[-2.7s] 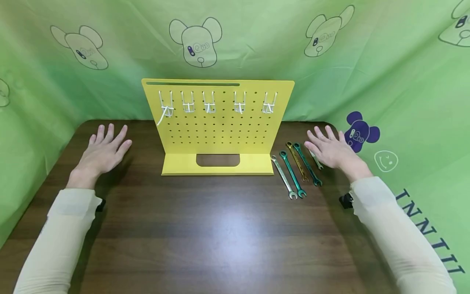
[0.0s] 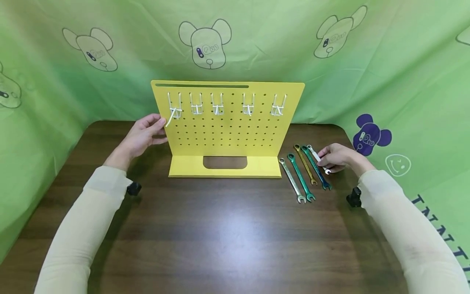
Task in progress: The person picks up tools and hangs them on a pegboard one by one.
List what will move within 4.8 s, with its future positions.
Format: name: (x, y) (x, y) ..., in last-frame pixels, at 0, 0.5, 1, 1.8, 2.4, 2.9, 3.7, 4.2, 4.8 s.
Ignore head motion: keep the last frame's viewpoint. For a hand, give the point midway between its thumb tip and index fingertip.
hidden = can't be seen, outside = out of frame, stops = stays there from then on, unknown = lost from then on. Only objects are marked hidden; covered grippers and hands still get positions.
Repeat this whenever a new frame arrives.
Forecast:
small silver wrench with white label: (319, 159) (321, 158) (315, 155) (288, 138) (286, 136) (285, 133) (276, 129) (274, 127) (276, 125)
right hand: (329, 161) (331, 160) (327, 157) (300, 143) (297, 140) (296, 136) (287, 134) (285, 130) (290, 128)

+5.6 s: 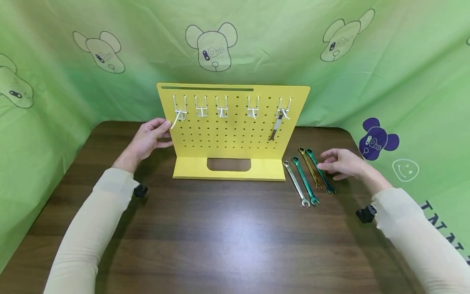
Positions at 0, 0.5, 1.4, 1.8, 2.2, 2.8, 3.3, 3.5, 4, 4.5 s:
green combination wrench: (320, 171) (320, 171) (320, 171) (322, 170) (321, 164) (308, 161) (292, 161) (282, 157) (270, 145) (262, 142)
right hand: (330, 160) (330, 168) (329, 171) (330, 170) (328, 163) (317, 161) (302, 162) (292, 159) (280, 147) (273, 146)

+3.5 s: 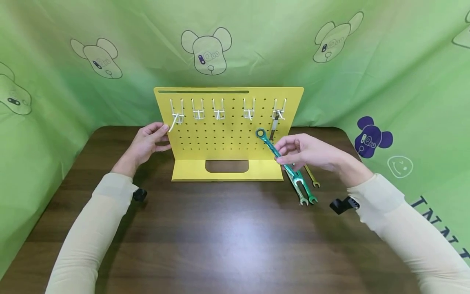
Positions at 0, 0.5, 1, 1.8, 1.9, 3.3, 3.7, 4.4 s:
green combination wrench: (279, 157) (267, 145) (259, 143) (248, 134) (247, 132) stops
right hand: (289, 158) (276, 147) (270, 147) (258, 143) (257, 141) (304, 153) (318, 165) (314, 168)

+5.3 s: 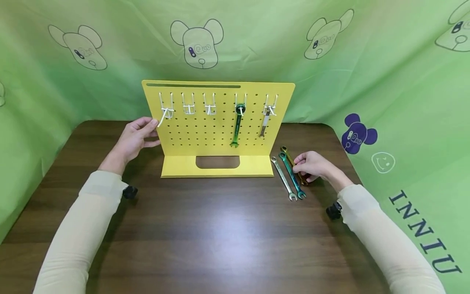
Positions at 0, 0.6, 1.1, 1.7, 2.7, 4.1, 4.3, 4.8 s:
gold combination wrench: (295, 166) (299, 164) (280, 172) (239, 162) (214, 142) (218, 133) (216, 132) (211, 128)
right hand: (307, 168) (306, 164) (293, 176) (252, 165) (226, 147) (233, 142) (230, 142) (223, 138)

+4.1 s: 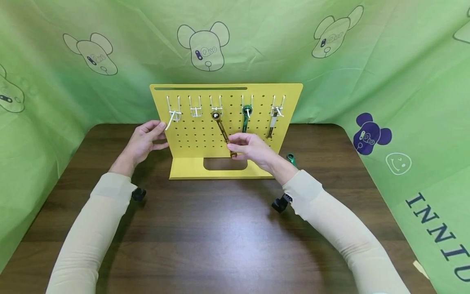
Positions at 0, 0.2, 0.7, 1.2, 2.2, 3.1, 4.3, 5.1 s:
gold combination wrench: (224, 135) (222, 134) (218, 129) stops
green combination wrench: (292, 161) (292, 161) (292, 161) (292, 161) (292, 161) (292, 161) (298, 179) (305, 177)
right hand: (240, 144) (237, 144) (230, 139) (233, 146) (314, 162) (312, 176) (311, 179) (316, 176)

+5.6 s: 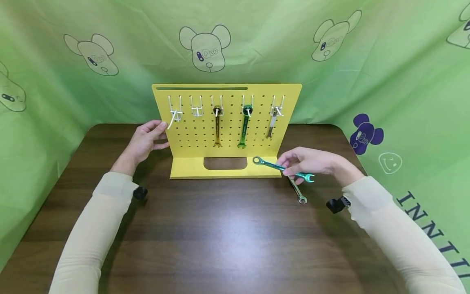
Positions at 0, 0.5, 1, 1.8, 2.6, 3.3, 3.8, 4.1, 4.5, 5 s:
green combination wrench: (283, 169) (238, 151) (219, 135) (202, 136) (199, 131) stops
right hand: (293, 171) (249, 155) (230, 139) (215, 148) (214, 150) (238, 156) (293, 164) (300, 178) stops

